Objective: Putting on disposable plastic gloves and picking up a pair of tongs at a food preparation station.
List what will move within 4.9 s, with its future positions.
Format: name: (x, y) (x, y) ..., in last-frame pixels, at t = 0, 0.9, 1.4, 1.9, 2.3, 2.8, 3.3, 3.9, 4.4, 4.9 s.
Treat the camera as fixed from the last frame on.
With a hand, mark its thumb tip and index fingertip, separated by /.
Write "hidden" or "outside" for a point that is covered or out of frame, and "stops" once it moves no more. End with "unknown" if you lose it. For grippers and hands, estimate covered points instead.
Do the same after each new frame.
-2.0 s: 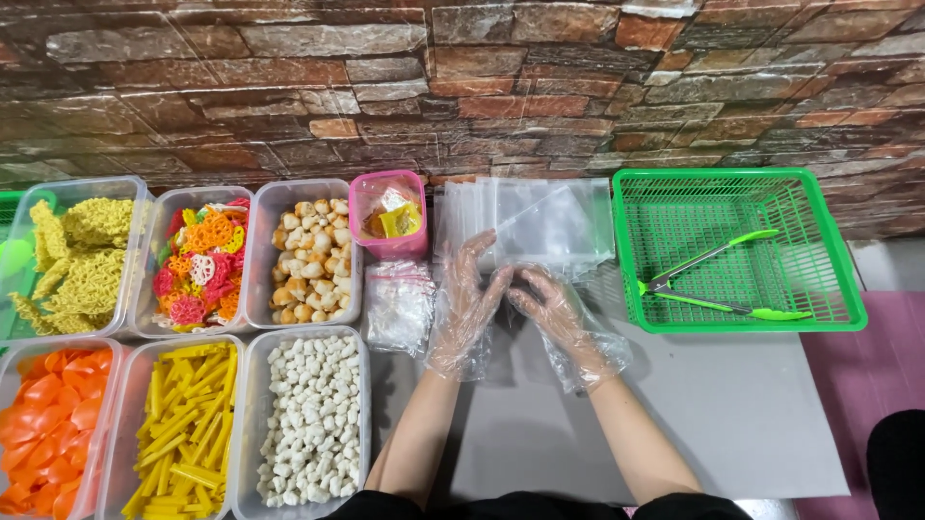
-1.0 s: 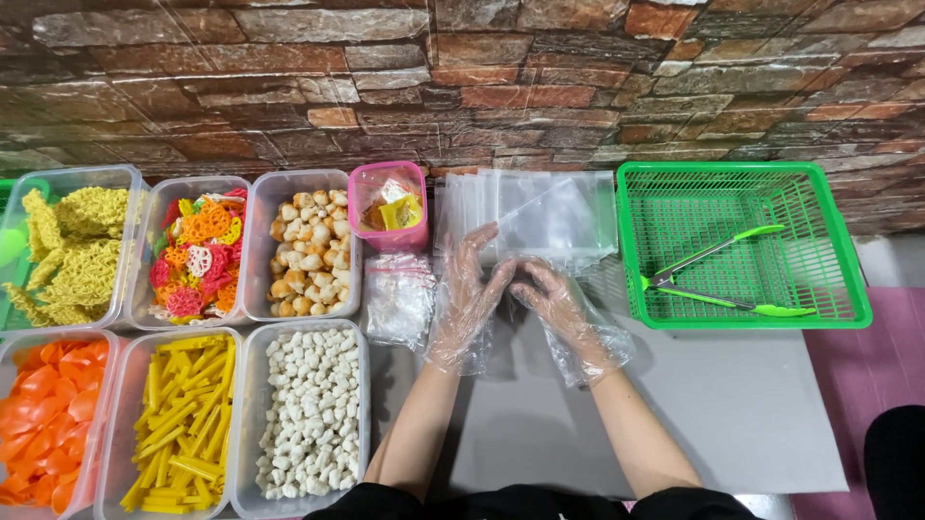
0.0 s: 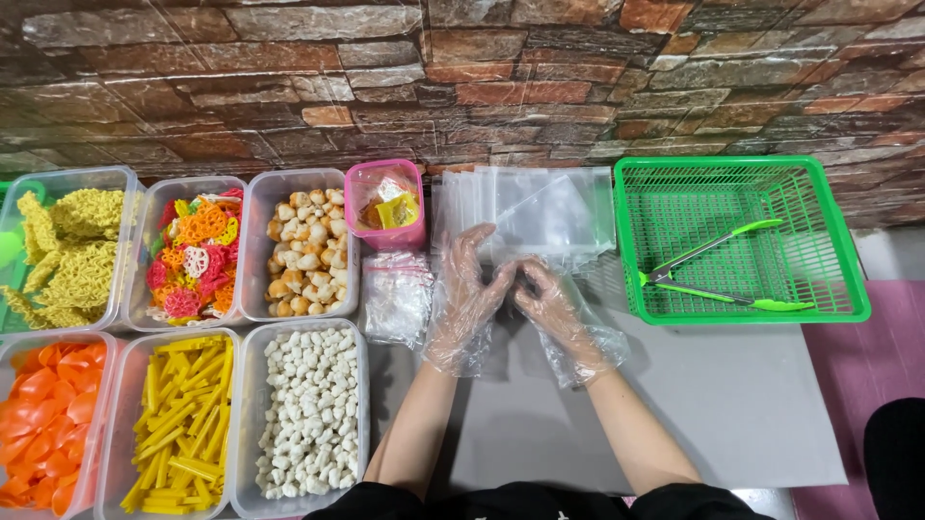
left hand: (516, 263)/(491, 230) (481, 256)/(487, 244) (484, 269)/(484, 270) (492, 268)/(476, 251) (502, 266)/(494, 268) (510, 270)/(507, 274) (513, 289)/(507, 255) (511, 288)/(511, 264) (507, 277)/(512, 274) (525, 278)/(522, 286)
right hand: (505, 284)/(503, 262) (495, 288)/(498, 266) (503, 290)/(496, 272) (520, 278)/(508, 267) (521, 267)/(517, 261) (532, 261)/(527, 268) (533, 260)/(537, 269) (543, 270)/(536, 271) (536, 288)/(531, 279) (533, 297)/(536, 287)

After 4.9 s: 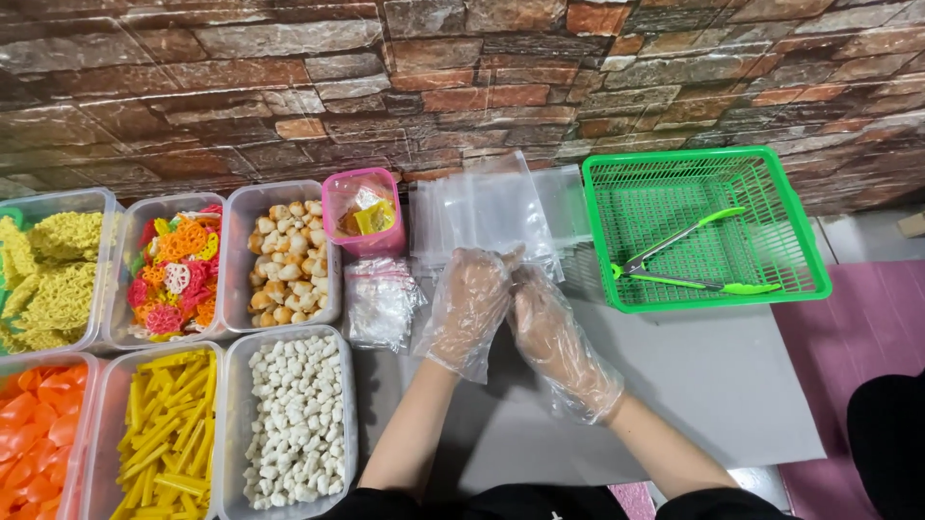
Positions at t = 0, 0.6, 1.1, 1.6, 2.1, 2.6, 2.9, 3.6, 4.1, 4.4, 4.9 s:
green-tipped metal tongs: (679, 260) (679, 260) (679, 260) (679, 260) (674, 252) (681, 238) (629, 362) (529, 325) (525, 310) (527, 298) (512, 285)
clear plastic bag: (506, 212) (504, 222) (501, 224) (506, 228) (506, 230) (500, 232) stops
left hand: (500, 277)/(498, 285) (526, 293)/(524, 292) (518, 283)/(511, 290) (508, 278)/(510, 289) (511, 269)/(523, 279) (495, 269)/(523, 268) (495, 275)/(518, 272) (515, 284)/(533, 283) (504, 280)/(533, 278) (516, 326)/(541, 284) (511, 298)/(539, 288)
right hand: (507, 294)/(509, 284) (514, 305)/(509, 289) (495, 324)/(503, 308) (656, 289)/(647, 231) (679, 285)/(665, 243) (661, 241)/(671, 210) (607, 383)/(620, 340) (536, 319)/(519, 314) (550, 336)/(529, 326) (541, 324)/(544, 335) (509, 352)/(529, 306)

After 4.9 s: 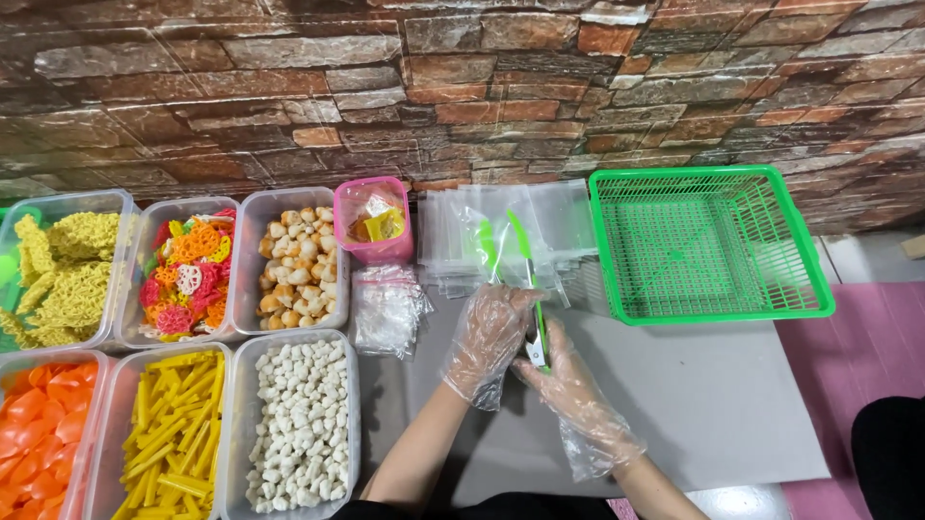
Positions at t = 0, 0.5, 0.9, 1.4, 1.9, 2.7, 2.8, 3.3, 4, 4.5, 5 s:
clear plastic bag: (504, 241) (499, 240) (492, 236) (490, 236) (492, 235) (492, 237) (492, 237) (510, 254) (516, 258) (515, 263) (514, 269)
left hand: (517, 306)/(545, 297) (513, 301)/(538, 283) (512, 296)/(531, 289) (520, 301)/(531, 298) (522, 299)/(528, 301) (521, 298)/(528, 302) (521, 297)/(528, 302) (546, 315)/(551, 318) (555, 315)/(559, 315) (556, 331)/(567, 318) (558, 337)/(572, 323)
right hand: (514, 360)/(535, 315) (530, 349)/(547, 309) (520, 346)/(537, 307) (521, 341)/(537, 306) (525, 340)/(538, 307) (525, 340)/(539, 310) (527, 341)/(541, 311) (535, 339)/(552, 326) (538, 342)/(554, 324) (548, 343)/(550, 330) (546, 343)/(555, 337)

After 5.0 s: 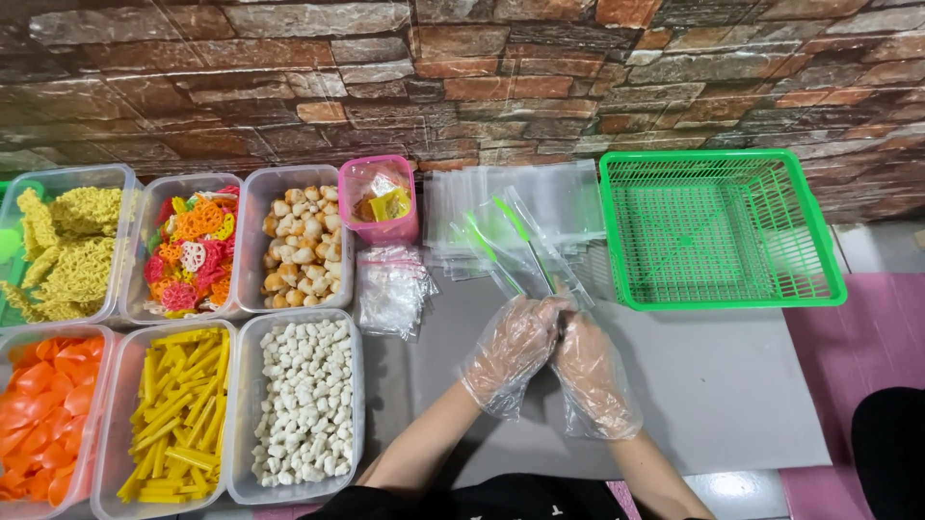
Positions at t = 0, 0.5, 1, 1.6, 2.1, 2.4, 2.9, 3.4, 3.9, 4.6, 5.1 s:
green-tipped metal tongs: (529, 277) (529, 280) (527, 278) (537, 273) (529, 278) (531, 292) (606, 304) (732, 268) (696, 244) (700, 257) (700, 257)
clear plastic bag: (520, 251) (517, 250) (511, 249) (514, 241) (509, 250) (485, 237) (489, 232) (493, 225) (501, 228) (511, 240) (516, 283)
left hand: (563, 321)/(577, 307) (552, 315)/(562, 304) (552, 321)/(556, 317) (555, 315)/(551, 323) (566, 320)/(560, 327) (547, 301)/(540, 315) (536, 299)/(547, 308) (517, 297)/(530, 306) (522, 304)/(536, 308) (539, 303)/(547, 320) (517, 288)/(506, 292)
right hand: (550, 327)/(559, 321) (558, 331)/(562, 328) (551, 305)/(545, 295) (552, 313)/(562, 285) (547, 329)/(548, 331) (556, 339)/(568, 294) (650, 345)/(642, 297) (766, 325)/(773, 280) (710, 279)/(746, 247) (635, 277)/(627, 256) (564, 294)/(575, 286)

